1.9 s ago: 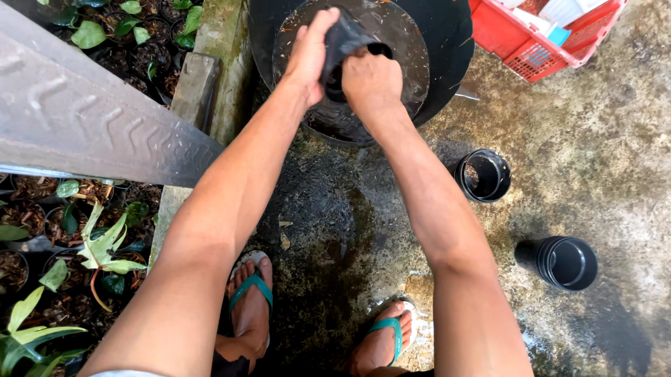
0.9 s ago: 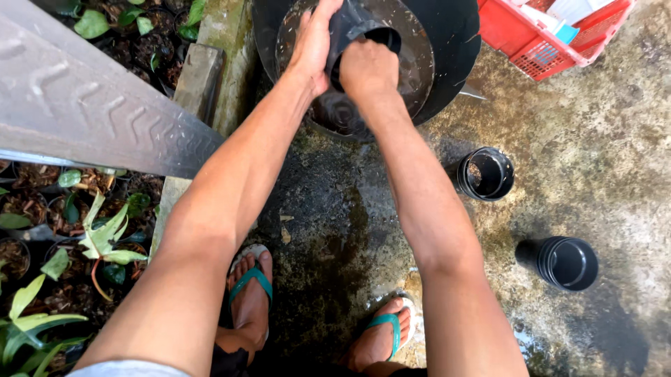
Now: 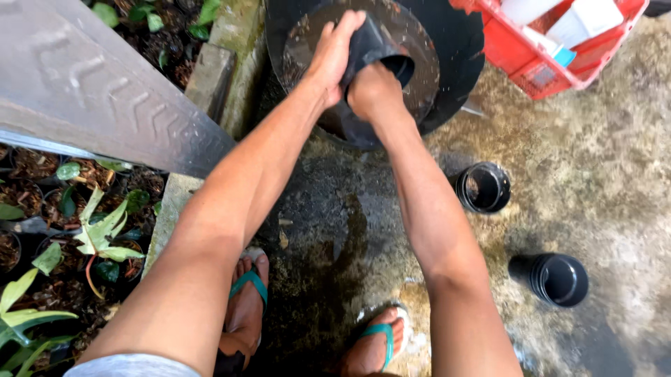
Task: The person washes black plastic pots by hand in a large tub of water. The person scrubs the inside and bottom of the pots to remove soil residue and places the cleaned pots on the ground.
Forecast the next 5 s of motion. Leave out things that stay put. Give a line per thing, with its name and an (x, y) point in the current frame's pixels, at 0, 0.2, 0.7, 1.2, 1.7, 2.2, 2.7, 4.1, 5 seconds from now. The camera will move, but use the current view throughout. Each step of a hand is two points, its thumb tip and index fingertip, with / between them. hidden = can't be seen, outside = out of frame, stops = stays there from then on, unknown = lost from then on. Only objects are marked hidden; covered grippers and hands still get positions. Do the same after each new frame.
black plastic pot: (375, 54) (373, 53) (344, 51) (327, 37) (330, 48) (345, 55) (347, 61) (366, 64) (365, 69)
left hand: (361, 20)/(354, 28) (363, 23)/(339, 24) (345, 29)/(307, 12) (339, 55)/(302, 11) (334, 76)/(315, 31) (349, 83)/(341, 21) (356, 83)/(346, 23) (367, 101)/(371, 25) (368, 107)/(373, 32)
right hand: (359, 85)/(361, 74) (365, 77)/(372, 64) (372, 79)/(371, 77) (396, 56)/(386, 61) (365, 53)/(359, 56) (356, 56)/(361, 37) (362, 60)/(367, 41) (376, 51)/(377, 41) (369, 54)/(373, 44)

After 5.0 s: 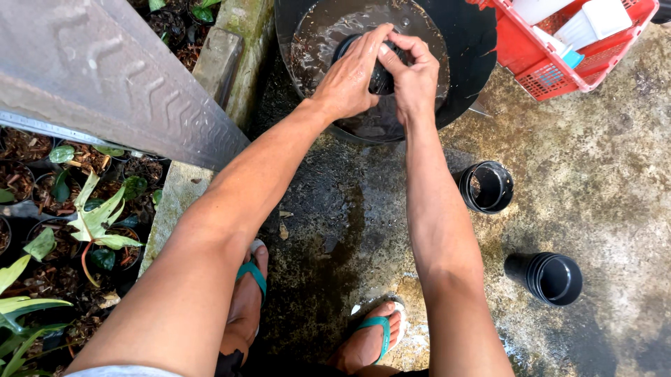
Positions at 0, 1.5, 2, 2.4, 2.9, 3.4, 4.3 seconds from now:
black plastic pot: (377, 63) (349, 29) (335, 29) (361, 32) (381, 46) (370, 48) (364, 24)
left hand: (378, 102)/(389, 24) (348, 12)/(303, 1) (343, 23)/(302, 21) (331, 7)/(336, 36) (391, 36)/(348, 5) (356, 11)/(342, 37) outside/(324, 5)
right hand: (383, 47)/(388, 37) (410, 60)/(403, 61) (381, 30)/(369, 44) (379, 42)/(382, 22) (418, 29)/(410, 44) (376, 60)/(384, 70) (373, 71)/(375, 65)

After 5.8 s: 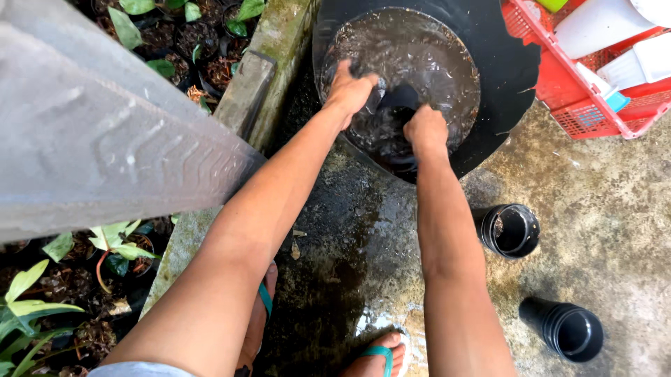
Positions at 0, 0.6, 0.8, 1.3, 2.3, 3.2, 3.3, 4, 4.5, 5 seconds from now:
black plastic pot: (386, 102) (398, 91) (403, 71) (391, 38) (400, 88) (410, 82) (408, 85) (389, 59) (396, 56) (383, 52)
left hand: (376, 76)/(347, 54) (388, 62)/(359, 82) (410, 56)/(364, 56) (408, 57)/outside (384, 59)/(398, 72) (418, 66)/(398, 40) (423, 74)/(402, 44) (359, 17)/(374, 18) (356, 10)/(388, 24) (345, 18)/(395, 32)
right hand: (413, 122)/(416, 107) (427, 106)/(408, 116) (423, 95)/(402, 102) (426, 90)/(420, 92) (375, 73)/(373, 68) (385, 98)/(390, 83) (381, 100)/(390, 72) (391, 128)/(383, 82) (414, 111)/(420, 93) (394, 111)/(400, 96)

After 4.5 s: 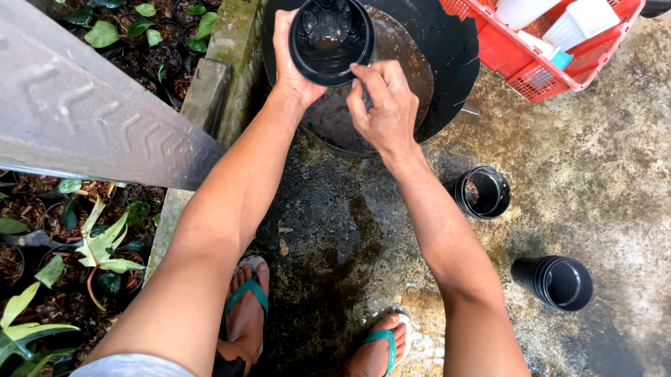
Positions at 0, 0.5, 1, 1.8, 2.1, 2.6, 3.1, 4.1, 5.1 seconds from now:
black plastic pot: (331, 40) (324, 41) (351, 80) (367, 117) (379, 86) (385, 35) (327, 27) (335, 37) (356, 87)
left hand: (291, 9)/(322, 16) (288, 20)/(335, 24) (343, 62)/(318, 55) (331, 72)/(312, 71) (335, 69)/(317, 67) (350, 37)/(351, 48) (296, 23)/(297, 23) (320, 43)/(318, 35) (343, 49)/(347, 58)
right hand: (356, 84)/(355, 66) (342, 89)/(341, 74) (383, 60)/(371, 67) (379, 103)/(392, 88) (402, 82)/(407, 80) (412, 47)/(396, 41) (394, 87)/(390, 83) (374, 56)/(360, 65) (361, 56)/(363, 66)

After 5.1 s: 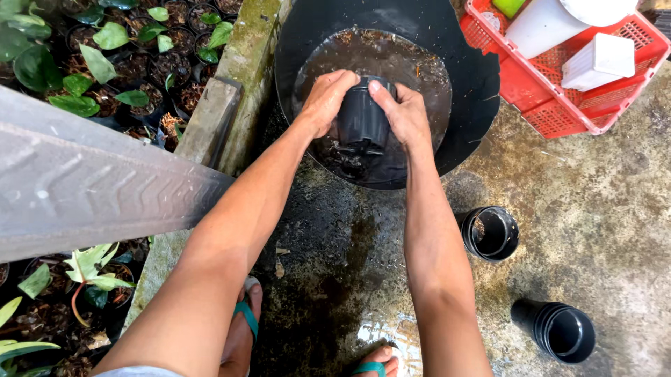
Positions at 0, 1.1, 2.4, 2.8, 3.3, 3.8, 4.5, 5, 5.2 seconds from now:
black plastic pot: (365, 115) (374, 73) (467, 80) (468, 77) (440, 74) (416, 69) (424, 83) (400, 61) (394, 67)
left hand: (355, 76)/(358, 86) (359, 76)/(374, 74) (343, 134)/(357, 104) (365, 125)/(371, 95) (405, 31)/(445, 38) (375, 12)/(415, 23) (397, 37)/(424, 42) (350, 6)/(402, 11) (347, 7)/(400, 22)
right hand: (373, 85)/(374, 94) (411, 103)/(412, 75) (505, 115)/(485, 100) (516, 110)/(497, 96) (500, 105)/(471, 101) (453, 145)/(468, 103) (362, 156)/(401, 94) (393, 137)/(394, 121) (412, 125)/(417, 136)

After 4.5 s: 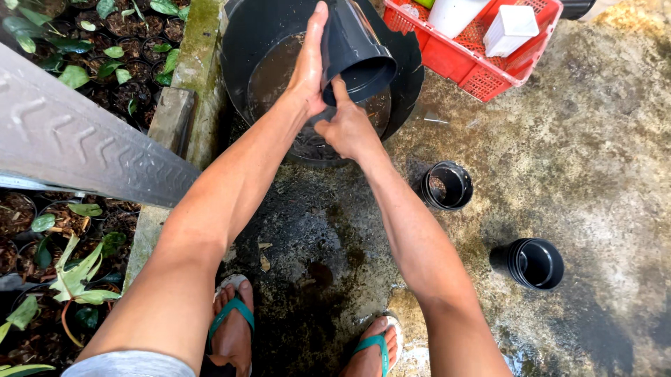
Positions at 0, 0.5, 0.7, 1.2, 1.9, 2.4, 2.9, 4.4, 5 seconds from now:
black plastic pot: (354, 50) (330, 34) (324, 38) (345, 49) (352, 70) (350, 73) (348, 50) (279, 50) (273, 50)
left hand: (319, 12)/(349, 21) outside outside/(323, 6) (314, 12)/(346, 23) (326, 33)/(340, 39) (329, 36)/(340, 39) (323, 25)/(337, 25) (246, 30)/(245, 37) (242, 38)/(244, 39)
right hand: (321, 125)/(340, 65) (334, 90)/(334, 80) (348, 79)/(356, 89) (333, 125)/(342, 60) (320, 127)/(333, 106) (315, 133)/(327, 121) (328, 78)/(328, 68) (349, 90)/(345, 93) (323, 55)/(303, 59)

